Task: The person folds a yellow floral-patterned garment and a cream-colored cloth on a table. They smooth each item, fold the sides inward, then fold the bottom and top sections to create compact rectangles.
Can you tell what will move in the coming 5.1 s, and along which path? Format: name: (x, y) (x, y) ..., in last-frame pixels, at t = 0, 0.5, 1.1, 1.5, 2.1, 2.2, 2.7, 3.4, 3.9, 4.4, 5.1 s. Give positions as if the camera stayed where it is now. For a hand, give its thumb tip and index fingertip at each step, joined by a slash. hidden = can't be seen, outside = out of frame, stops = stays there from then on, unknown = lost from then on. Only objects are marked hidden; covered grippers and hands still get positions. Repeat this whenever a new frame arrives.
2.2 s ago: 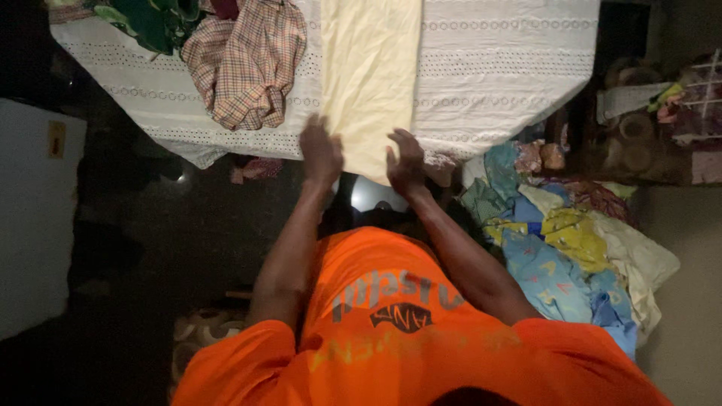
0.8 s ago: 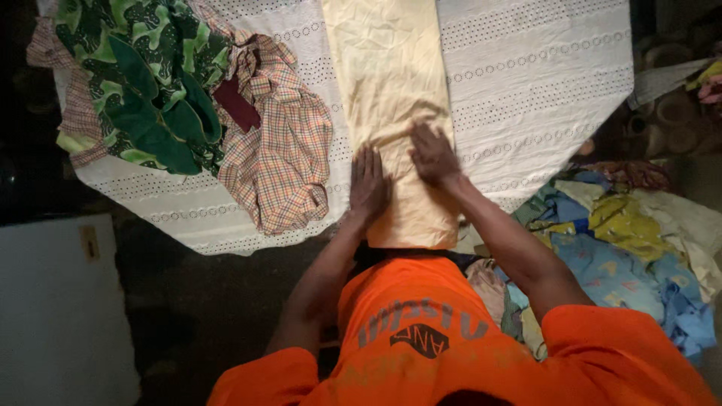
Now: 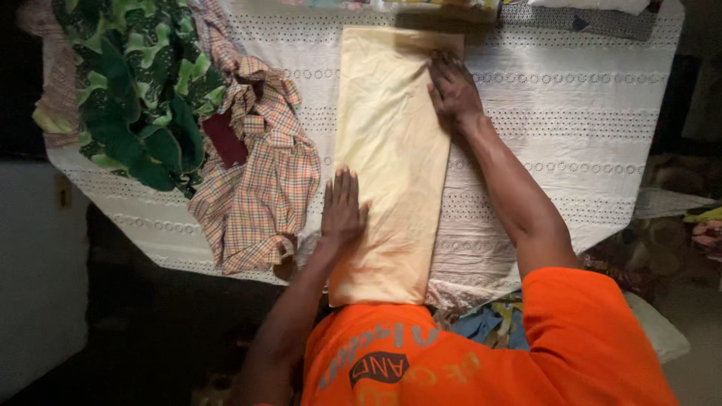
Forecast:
cream-colored cloth: (390, 164) (390, 164) (390, 164) (390, 164) (390, 164) (390, 164) (396, 171) (387, 195) (391, 178) (386, 182) (386, 197)
left hand: (369, 203)/(352, 173) (381, 107)/(387, 79) (372, 66)/(371, 31) (351, 168)/(328, 144) (332, 250)/(329, 240) (334, 254)/(327, 244) (346, 271)/(338, 263) (333, 281)/(319, 255) (341, 204)/(346, 204) (350, 242)/(337, 227) (346, 244)/(338, 243)
right hand: (431, 86)/(429, 62) (400, 129)/(390, 103) (413, 71)/(417, 35) (411, 151)/(425, 127) (411, 250)/(426, 232) (412, 262)/(427, 246) (419, 280)/(421, 281) (426, 302)/(433, 281) (427, 231)/(423, 230) (424, 227)/(422, 222) (427, 224)/(427, 221)

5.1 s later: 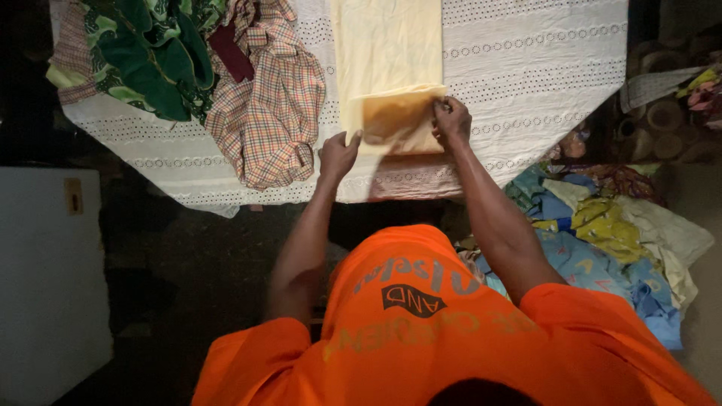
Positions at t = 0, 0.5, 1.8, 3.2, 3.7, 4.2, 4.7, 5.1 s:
cream-colored cloth: (391, 70) (386, 67) (386, 67) (387, 106) stops
left hand: (360, 133)/(353, 140) (376, 130)/(378, 114) (370, 158)/(366, 132) (343, 128)/(340, 139) (352, 146)/(347, 136) (374, 143)/(369, 117) (364, 154)/(347, 127) (343, 144)/(328, 145)
right hand: (436, 100)/(436, 101) (406, 122)/(408, 111) (423, 136)/(443, 102) (427, 146)/(430, 144) (432, 155)/(441, 154) (401, 144)/(412, 119) (404, 156)/(424, 127) (426, 148)/(441, 141)

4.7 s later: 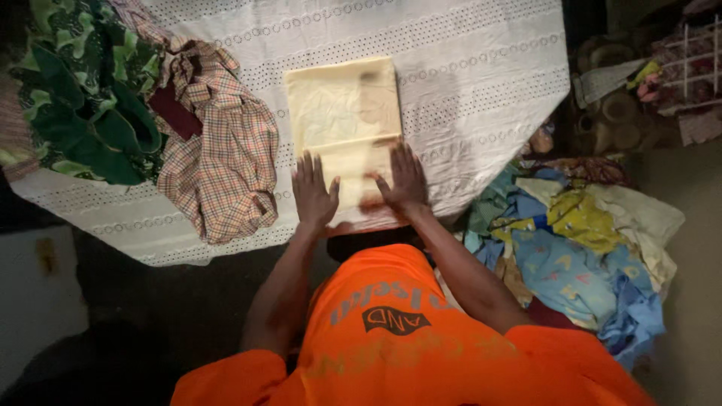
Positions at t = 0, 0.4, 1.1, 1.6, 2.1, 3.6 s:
cream-colored cloth: (345, 133) (350, 130) (385, 130) (463, 117) (480, 114) (461, 75)
left hand: (337, 181)/(316, 157) (314, 174)/(300, 177) (374, 183)/(370, 185) (433, 165)/(422, 156) (426, 163)/(409, 154) (457, 80)/(445, 50)
right hand: (377, 178)/(393, 147) (398, 167)/(411, 158) (444, 140)/(452, 133) (501, 141)/(510, 140) (518, 154)/(521, 140) (468, 71)/(485, 42)

